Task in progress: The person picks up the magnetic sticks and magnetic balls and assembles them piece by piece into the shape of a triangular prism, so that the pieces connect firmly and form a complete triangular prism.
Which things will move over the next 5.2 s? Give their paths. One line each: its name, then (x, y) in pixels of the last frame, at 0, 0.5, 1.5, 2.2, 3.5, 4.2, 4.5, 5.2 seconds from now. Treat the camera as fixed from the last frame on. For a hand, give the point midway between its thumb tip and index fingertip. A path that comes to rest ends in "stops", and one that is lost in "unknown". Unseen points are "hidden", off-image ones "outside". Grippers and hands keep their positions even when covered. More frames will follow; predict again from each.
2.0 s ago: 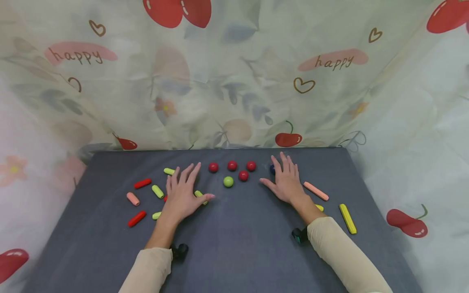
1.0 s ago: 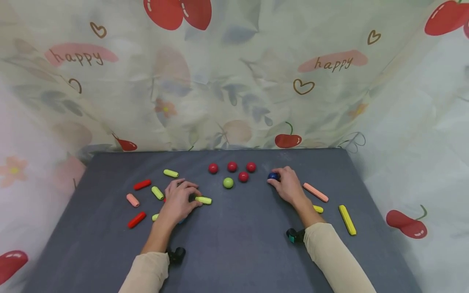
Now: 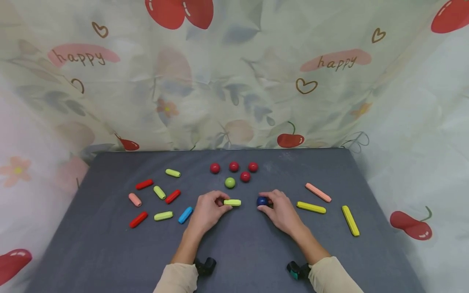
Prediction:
short lime-green magnetic stick: (232, 203) (240, 208) stops
dark blue magnetic ball: (262, 202) (254, 209) (254, 208) (254, 208) (253, 207) (253, 207) (251, 210) (253, 216)
lime-green magnetic ball: (230, 182) (230, 182) (230, 182) (226, 207) stops
short blue magnetic stick: (185, 215) (185, 215) (185, 215) (185, 215) (218, 186) (229, 194) (228, 195) (234, 194)
left hand: (231, 202) (239, 207) (235, 181) (230, 205) (220, 184) (233, 196) (228, 203) (232, 202)
right hand: (258, 199) (250, 208) (250, 206) (250, 206) (250, 206) (250, 206) (247, 191) (245, 182)

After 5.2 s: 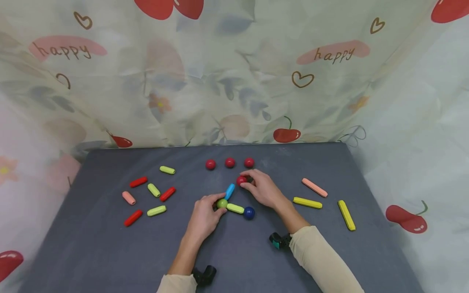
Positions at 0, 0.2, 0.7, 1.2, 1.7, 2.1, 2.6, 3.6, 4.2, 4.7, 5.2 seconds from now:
short lime-green magnetic stick: (235, 208) (237, 209) (229, 203) (227, 192) stops
dark blue magnetic ball: (249, 213) (250, 215) (232, 214) (219, 203) (223, 207) stops
lime-green magnetic ball: (222, 203) (223, 204) (227, 189) (234, 181) stops
short blue magnetic stick: (229, 191) (232, 193) (240, 192) stops
red magnetic ball: (242, 181) (239, 181) (254, 193) (252, 200) stops
short red magnetic stick: (168, 195) (168, 195) (168, 195) (168, 195) (168, 193) (215, 194) (239, 202) stops
short lime-green magnetic stick: (156, 211) (156, 211) (156, 211) (156, 211) (156, 211) (156, 211) (156, 211) (156, 211) (175, 204) (221, 196) (223, 199)
left hand: (227, 199) (229, 200) (231, 204) (217, 197) (170, 193) (214, 193) (236, 201) (180, 200) (181, 197) (224, 192) (225, 196)
right hand: (240, 179) (239, 178) (250, 192) (250, 198) stops

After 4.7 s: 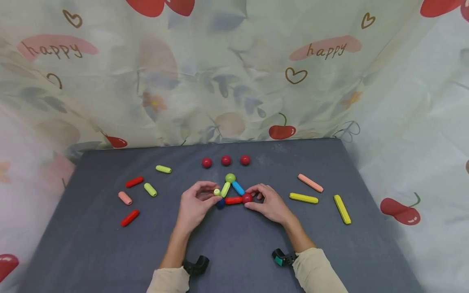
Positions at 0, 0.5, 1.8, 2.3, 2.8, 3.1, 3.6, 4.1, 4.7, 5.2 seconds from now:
short lime-green magnetic stick: (225, 189) (225, 189) (225, 189) (225, 189) (229, 184) (233, 185) (247, 190) stops
dark blue magnetic ball: (221, 204) (221, 204) (221, 204) (221, 204) (218, 195) (219, 185) (240, 180) stops
lime-green magnetic ball: (230, 178) (230, 178) (230, 178) (230, 178) (239, 176) (246, 184) (255, 200) stops
short blue magnetic stick: (238, 188) (238, 188) (238, 188) (238, 188) (242, 187) (240, 195) (241, 201) stops
red magnetic ball: (247, 198) (247, 198) (247, 198) (248, 198) (245, 200) (234, 208) (227, 201) stops
short red magnetic stick: (234, 200) (234, 200) (234, 200) (234, 200) (232, 197) (227, 197) (234, 190) stops
short lime-green magnetic stick: (217, 193) (219, 196) (219, 199) (219, 199) (218, 189) (219, 181) (241, 174) stops
red magnetic ball: (207, 163) (207, 163) (213, 184) (217, 190) (216, 180) (217, 172) (242, 165) stops
short lime-green magnetic stick: (163, 169) (163, 169) (163, 169) (163, 169) (163, 169) (163, 169) (163, 169) (164, 169) (172, 169) (223, 190)
left hand: (220, 190) (222, 194) (215, 182) (219, 190) (218, 199) (227, 198) (231, 198) (174, 165) (177, 168) (226, 189)

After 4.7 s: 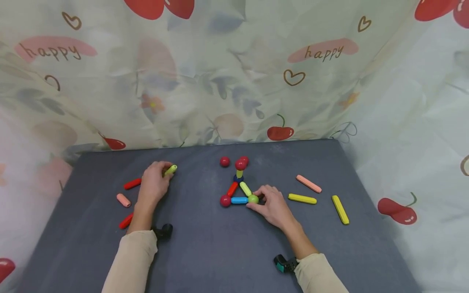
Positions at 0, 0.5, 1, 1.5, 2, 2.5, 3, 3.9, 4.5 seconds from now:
short lime-green magnetic stick: (245, 189) (245, 189) (245, 189) (245, 189) (245, 189) (245, 189) (245, 185) (224, 179) (225, 177)
lime-green magnetic ball: (253, 199) (253, 199) (253, 198) (258, 199) (258, 199) (258, 199) (257, 189) (229, 169) (228, 168)
short blue magnetic stick: (239, 200) (239, 200) (239, 200) (239, 200) (239, 200) (239, 200) (247, 197) (236, 179) (236, 177)
red magnetic ball: (225, 201) (225, 201) (225, 201) (225, 201) (225, 201) (225, 201) (236, 207) (245, 190) (246, 189)
short lime-green magnetic stick: (240, 173) (240, 173) (240, 173) (240, 173) (240, 173) (240, 173) (234, 174) (219, 188) (218, 186)
red magnetic ball: (240, 164) (240, 164) (240, 164) (240, 164) (240, 164) (240, 164) (234, 166) (216, 180) (219, 178)
short lime-green magnetic stick: (171, 170) (222, 191) (225, 194) (230, 193) (230, 193) (230, 193) (235, 203) (246, 186) (246, 185)
red magnetic ball: (225, 162) (225, 162) (225, 162) (225, 162) (224, 158) (228, 183) (234, 195) (248, 178) (248, 177)
left hand: (176, 169) (225, 190) (227, 193) (223, 159) (226, 158) (230, 182) (222, 176) (221, 186) (222, 187)
right hand: (250, 199) (250, 199) (250, 199) (254, 199) (255, 199) (254, 199) (255, 187) (246, 190) (276, 186)

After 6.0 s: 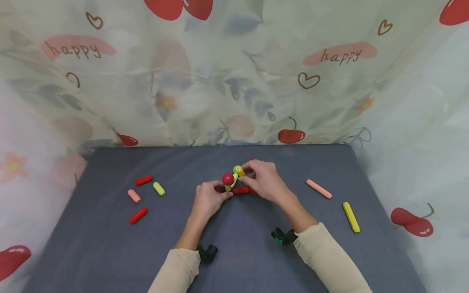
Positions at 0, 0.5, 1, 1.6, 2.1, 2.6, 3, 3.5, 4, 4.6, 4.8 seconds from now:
short lime-green magnetic stick: (234, 180) (234, 180) (234, 180) (234, 180) (234, 180) (234, 180) (234, 180) hidden hidden hidden (245, 183)
lime-green magnetic ball: (237, 168) (237, 168) (237, 168) (237, 168) (237, 168) (237, 168) (237, 168) hidden hidden (248, 172) (254, 183)
short blue magnetic stick: (246, 178) (246, 178) (246, 178) (246, 178) (246, 178) (246, 178) (246, 178) (246, 178) (246, 178) (250, 186) (251, 189)
short red magnetic stick: (242, 190) (242, 190) (242, 190) (242, 190) (242, 190) (242, 190) (242, 190) (242, 190) (242, 190) (235, 190) (231, 193)
short lime-green magnetic stick: (228, 187) (228, 187) (228, 187) (229, 186) (228, 187) (228, 187) (228, 187) hidden hidden (226, 176) (229, 177)
red magnetic ball: (228, 179) (228, 179) (228, 179) (228, 179) (228, 179) (228, 179) (228, 179) hidden hidden (227, 168) (231, 168)
short lime-green magnetic stick: (256, 186) (256, 186) (256, 185) (255, 183) (255, 183) (254, 184) (255, 183) (255, 183) (255, 183) (249, 191) (240, 200)
red magnetic ball: (258, 179) (258, 179) (258, 179) (257, 174) (257, 175) (257, 175) (257, 175) (257, 175) (257, 175) (252, 182) (244, 194)
long yellow magnetic stick: (240, 172) (239, 180) (244, 184) (243, 183) (244, 184) (244, 184) (244, 184) (244, 184) (244, 184) (238, 184) (234, 190)
short lime-green magnetic stick: (159, 189) (159, 189) (159, 189) (159, 189) (159, 188) (174, 173) (231, 165) (242, 173) (244, 176) (240, 175) (237, 180)
left hand: (230, 187) (230, 188) (230, 187) (227, 185) (164, 177) (177, 170) (234, 165) (248, 172) (248, 176) (233, 186) (236, 187)
right hand: (239, 174) (240, 182) (249, 181) (250, 185) (251, 187) (251, 187) (251, 186) (250, 184) (250, 185) (245, 194) (248, 196)

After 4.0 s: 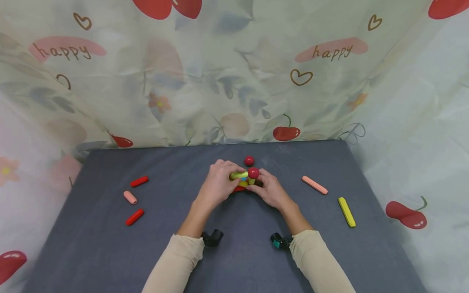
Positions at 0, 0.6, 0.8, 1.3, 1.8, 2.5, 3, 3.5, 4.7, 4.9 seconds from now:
short lime-green magnetic stick: hidden hidden (241, 182) (247, 185) (249, 193) (249, 193) (249, 193) (245, 193) (267, 193) (267, 193)
lime-green magnetic ball: hidden (244, 171) (249, 182) (255, 193) (246, 206) (243, 204) (243, 204) (236, 202) (254, 197) (254, 197)
short blue magnetic stick: (243, 179) (246, 185) (246, 187) (242, 196) (237, 195) (236, 193) (236, 193) (233, 189) (259, 182) (259, 182)
red magnetic ball: hidden hidden hidden hidden hidden (228, 184) (228, 184) (228, 179) (260, 173) (260, 173)
short red magnetic stick: (239, 189) (231, 189) (227, 192) (235, 188) (242, 185) (242, 183) (242, 183) (242, 181) (271, 182) (271, 182)
short lime-green magnetic stick: hidden (222, 175) (224, 176) (239, 177) (254, 179) (255, 177) (256, 178) (255, 180) (285, 188) (284, 188)
red magnetic ball: hidden (223, 167) (227, 167) (243, 163) (257, 172) (258, 169) (258, 169) (258, 171) (287, 178) (287, 178)
short lime-green magnetic stick: (251, 181) (245, 190) (236, 199) (229, 195) (228, 184) (229, 178) (229, 178) (229, 173) (263, 168) (263, 168)
red magnetic ball: (254, 173) (248, 181) (240, 192) (231, 188) (227, 177) (229, 170) (229, 170) (229, 165) (265, 159) (265, 159)
long yellow magnetic stick: (243, 184) (234, 182) (230, 189) (235, 185) (239, 181) (242, 177) (242, 177) (242, 175) (273, 175) (273, 175)
short lime-green magnetic stick: (240, 175) (235, 173) (232, 179) (237, 175) (242, 174) (243, 169) (243, 169) (243, 167) (276, 168) (276, 168)
short red magnetic stick: (134, 217) (134, 217) (134, 217) (134, 217) (134, 217) (135, 216) (136, 215) (219, 190) (255, 191) (255, 191)
left hand: (244, 175) (229, 185) (232, 185) (228, 186) (229, 181) (170, 189) (145, 207) (222, 188) (246, 160) (250, 160)
right hand: (246, 184) (241, 193) (244, 194) (250, 191) (250, 180) (252, 179) (251, 178) (251, 181) (279, 189) (280, 189)

